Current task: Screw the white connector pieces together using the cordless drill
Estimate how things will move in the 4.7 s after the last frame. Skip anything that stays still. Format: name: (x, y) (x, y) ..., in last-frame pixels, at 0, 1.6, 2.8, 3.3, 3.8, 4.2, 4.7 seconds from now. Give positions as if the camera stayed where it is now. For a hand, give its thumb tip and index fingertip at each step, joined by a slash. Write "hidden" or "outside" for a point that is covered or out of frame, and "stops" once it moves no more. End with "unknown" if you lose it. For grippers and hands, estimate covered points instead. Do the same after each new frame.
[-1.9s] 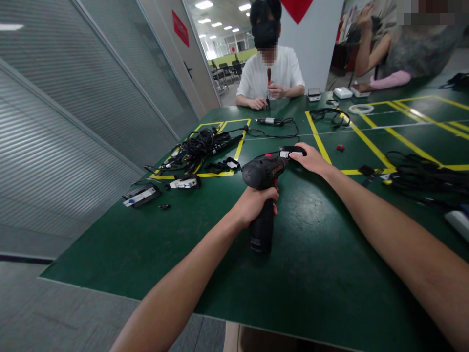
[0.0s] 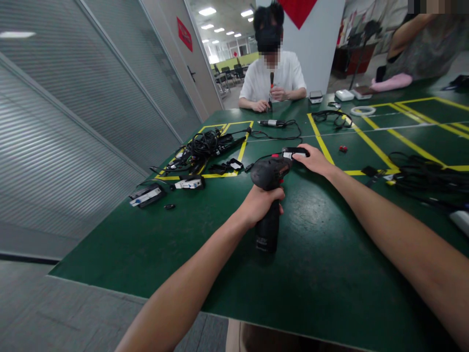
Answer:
black cordless drill: (270, 193) (300, 227) (311, 241) stops
left hand: (286, 196)/(285, 192) (309, 236)/(304, 208) unknown
right hand: (295, 156)/(295, 150) (328, 134)/(317, 141) (327, 138)/(321, 143) (324, 138)/(318, 143) (322, 135)/(319, 138) (290, 153)/(283, 144) (301, 161)/(297, 155)

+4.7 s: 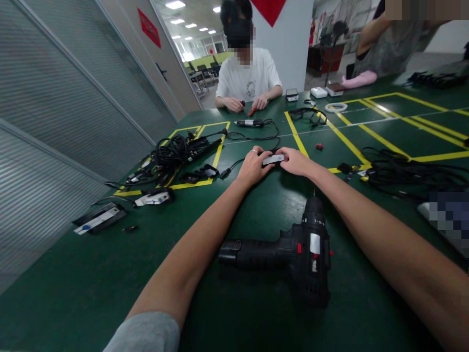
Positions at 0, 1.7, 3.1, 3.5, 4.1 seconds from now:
white connector in black holder: (273, 158) (232, 181) hidden hidden (116, 251)
left hand: (273, 166)/(272, 153) (189, 204)/(171, 181) unknown
right hand: (280, 162)/(275, 156) (244, 180)/(241, 178) (313, 146)/(307, 152) (313, 147)/(305, 149) (261, 179)/(251, 173)

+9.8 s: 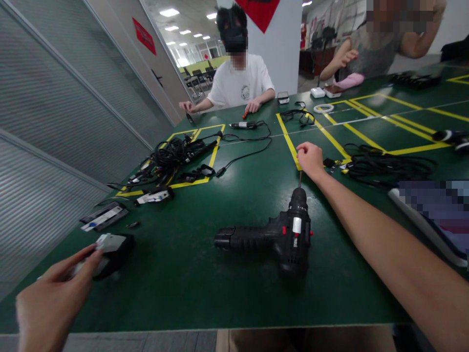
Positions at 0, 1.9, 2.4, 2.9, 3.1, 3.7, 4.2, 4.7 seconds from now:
white connector in black holder: hidden hidden hidden hidden (206, 196) (256, 169) (257, 172) (259, 169)
right hand: (302, 150)/(296, 150) (300, 151)/(293, 151) (300, 151)/(293, 151) (294, 144)/(287, 144) (263, 158)/(257, 156) (267, 174)/(259, 169) stops

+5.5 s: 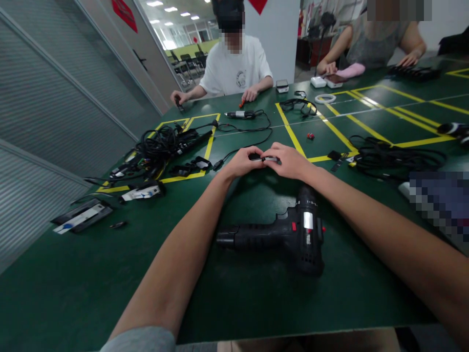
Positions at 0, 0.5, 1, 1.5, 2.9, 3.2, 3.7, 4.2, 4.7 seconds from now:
black cordless drill: (287, 234) (287, 234) (287, 234) (289, 232) (345, 175) (334, 180) (329, 179) stops
left hand: (266, 165)/(265, 158) (267, 165)/(267, 156) (264, 159)/(262, 139) (280, 259)/(279, 213) (268, 158)/(269, 154) (268, 152)/(268, 150) stops
right hand: (266, 163)/(262, 157) (267, 158)/(269, 157) (270, 156)/(271, 154) (307, 160)/(303, 161) (319, 182)/(316, 173) (315, 182)/(315, 183) (311, 181)/(311, 180) (307, 182)/(309, 184) (305, 183)/(307, 189)

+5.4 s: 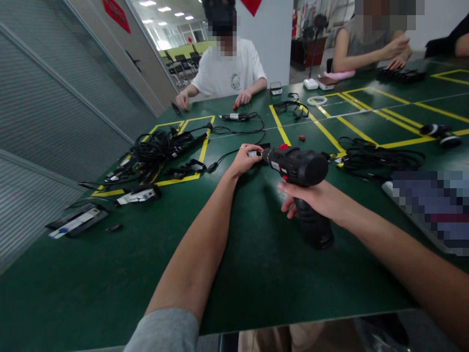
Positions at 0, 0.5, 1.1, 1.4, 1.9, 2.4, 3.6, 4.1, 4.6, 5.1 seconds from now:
right hand: (276, 187)/(280, 192) (285, 193)/(291, 202) (286, 202)/(295, 206) (287, 196)/(291, 191) (289, 200)/(287, 191) (286, 199)/(287, 191) (288, 198)/(287, 188) (288, 201)/(285, 184) (288, 199)/(289, 192) (289, 199)/(288, 191)

